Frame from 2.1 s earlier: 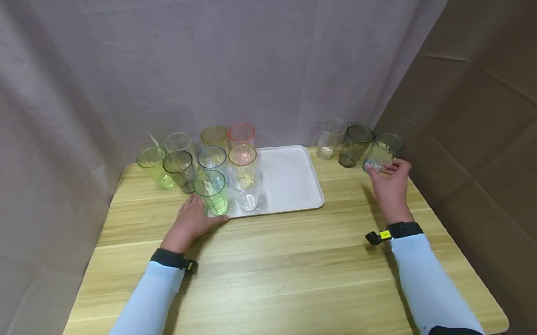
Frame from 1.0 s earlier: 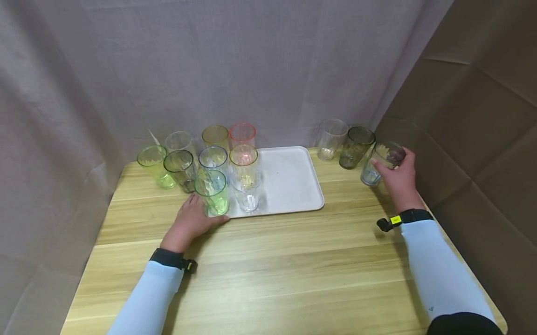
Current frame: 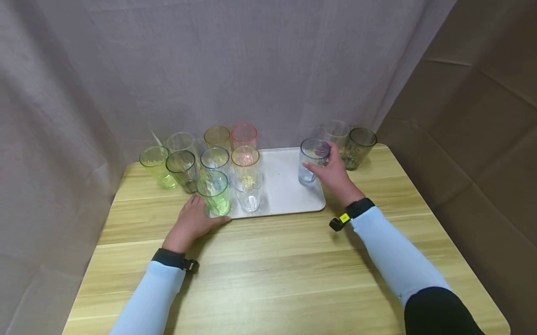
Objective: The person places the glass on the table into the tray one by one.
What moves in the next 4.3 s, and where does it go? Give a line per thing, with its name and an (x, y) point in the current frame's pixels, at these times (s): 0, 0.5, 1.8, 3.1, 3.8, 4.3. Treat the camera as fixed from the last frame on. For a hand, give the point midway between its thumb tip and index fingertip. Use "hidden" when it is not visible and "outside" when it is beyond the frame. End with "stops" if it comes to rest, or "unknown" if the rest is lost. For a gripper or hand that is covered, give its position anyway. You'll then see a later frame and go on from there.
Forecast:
blue tinted glass: (313, 162) (277, 147) (271, 144) stops
right hand: (323, 152) (288, 139) (283, 138) (367, 158) (369, 143) (370, 147)

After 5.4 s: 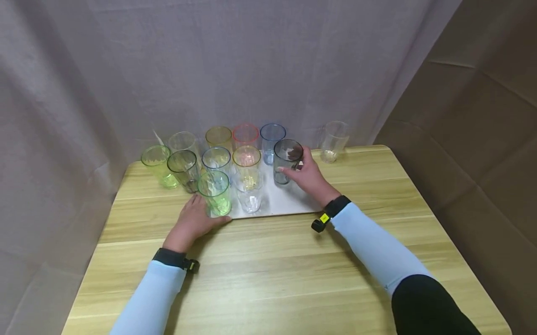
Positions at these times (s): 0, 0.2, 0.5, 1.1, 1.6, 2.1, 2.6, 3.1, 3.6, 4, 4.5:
smoky gray glass: (286, 162) (282, 161) (277, 164) stops
clear glass: (334, 141) (334, 141) (334, 141) (334, 141) (334, 141) (334, 142) (335, 142) (337, 156) (336, 176) (326, 184) (290, 186)
right hand: (296, 156) (291, 156) (287, 159) (285, 162) (324, 156) (347, 139) (347, 135) (349, 147) (348, 169) (337, 177) (300, 180)

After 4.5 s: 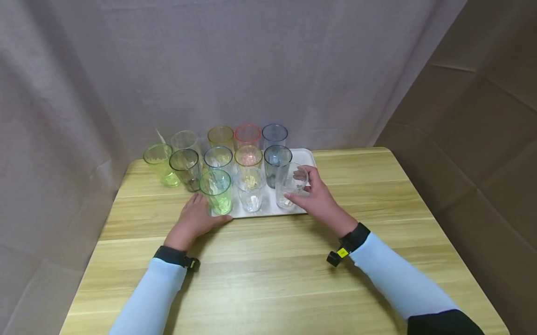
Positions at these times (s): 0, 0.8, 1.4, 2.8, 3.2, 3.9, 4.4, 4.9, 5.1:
smoky gray glass: (187, 170) (187, 170) (187, 170) (177, 208) (233, 224) (278, 229) (282, 229) (313, 218) (321, 199)
left hand: (229, 201) (229, 201) (199, 188) (189, 211) (241, 227) (281, 232) (280, 232) (244, 229) (239, 230)
right hand: (302, 181) (291, 184) (309, 192) (323, 208) (307, 219) (289, 230) (291, 230) (321, 216) (329, 196)

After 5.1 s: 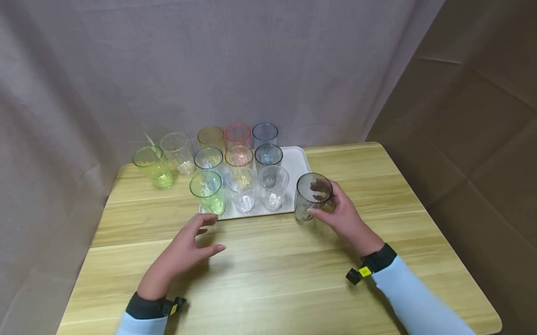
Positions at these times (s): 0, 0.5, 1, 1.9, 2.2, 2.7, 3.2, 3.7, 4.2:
smoky gray glass: (311, 197) (301, 144) (292, 140) stops
green tinted glass: (154, 167) (154, 167) (154, 167) (154, 167) (154, 167) (154, 167) (154, 167) (155, 167) (159, 188)
left hand: (231, 231) (228, 232) (226, 233) (222, 231) (221, 229) (212, 221) (158, 170) (161, 164) (165, 187)
right hand: (320, 193) (311, 140) (303, 135) (312, 146) (318, 177) (312, 217) (309, 222) (312, 224) (315, 224)

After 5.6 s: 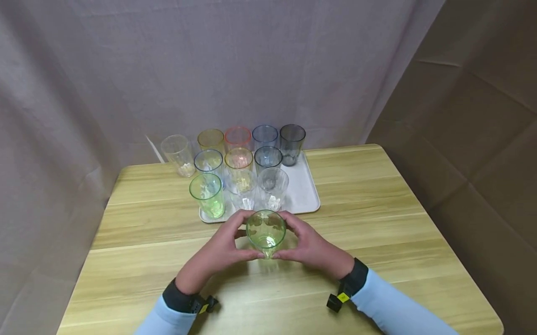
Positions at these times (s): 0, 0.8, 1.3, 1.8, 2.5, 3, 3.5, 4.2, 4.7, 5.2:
green tinted glass: (266, 233) (300, 224) (312, 208) (303, 158) (297, 164) stops
clear glass: (179, 155) (179, 155) (179, 155) (179, 155) (179, 155) (179, 155) (179, 155) (179, 155) (179, 157) (165, 193)
left hand: (272, 234) (226, 232) (209, 231) (207, 231) (205, 231) (204, 228) (205, 227) (175, 164) (183, 152) (168, 188)
right hand: (278, 235) (311, 224) (323, 206) (315, 157) (307, 162) (317, 169) (318, 213) (315, 223) stops

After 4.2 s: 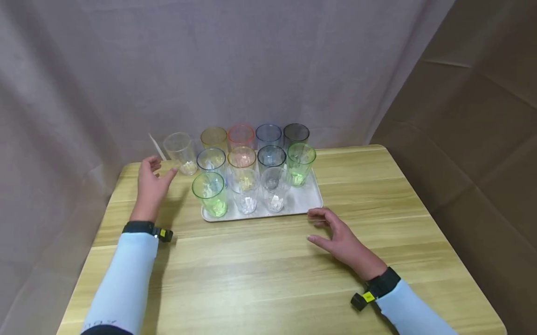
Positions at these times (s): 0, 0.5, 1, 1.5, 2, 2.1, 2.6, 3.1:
clear glass: (182, 154) (182, 155) (168, 191) (201, 231) (265, 234) (272, 236) (276, 233) (311, 220)
left hand: (178, 162) (186, 150) (171, 186) (205, 228) (268, 233) (274, 235) (268, 233) (225, 231)
right hand: (318, 223) (320, 226) (321, 225) (316, 227) (287, 234) (283, 236) (287, 234) (320, 219)

